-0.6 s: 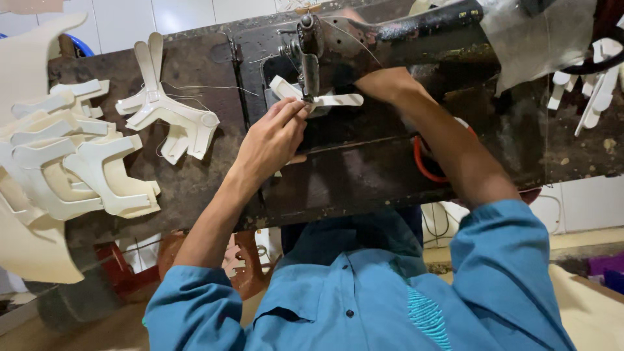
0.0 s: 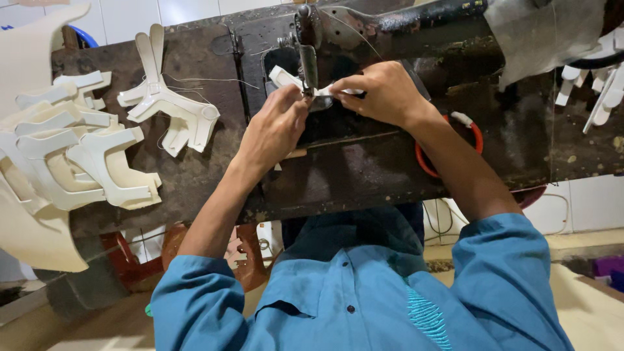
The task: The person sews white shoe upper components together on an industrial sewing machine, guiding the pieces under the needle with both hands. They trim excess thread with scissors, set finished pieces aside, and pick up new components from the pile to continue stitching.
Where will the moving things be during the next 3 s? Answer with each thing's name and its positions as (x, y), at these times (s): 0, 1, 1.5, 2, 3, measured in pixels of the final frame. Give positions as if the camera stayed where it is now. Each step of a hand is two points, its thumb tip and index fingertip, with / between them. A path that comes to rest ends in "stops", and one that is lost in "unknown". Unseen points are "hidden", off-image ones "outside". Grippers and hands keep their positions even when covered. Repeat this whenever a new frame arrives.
white shoe upper piece with straps: (308, 99) (299, 104) (299, 111) (329, 122) (333, 118)
left hand: (304, 113)/(306, 102) (299, 101)/(296, 84) (300, 105)/(295, 91) (308, 122)/(303, 111) (307, 112)/(305, 106)
right hand: (340, 97)/(335, 90) (355, 71)/(356, 70) (344, 35)/outside (330, 62)/(335, 16) (343, 66)/(346, 74)

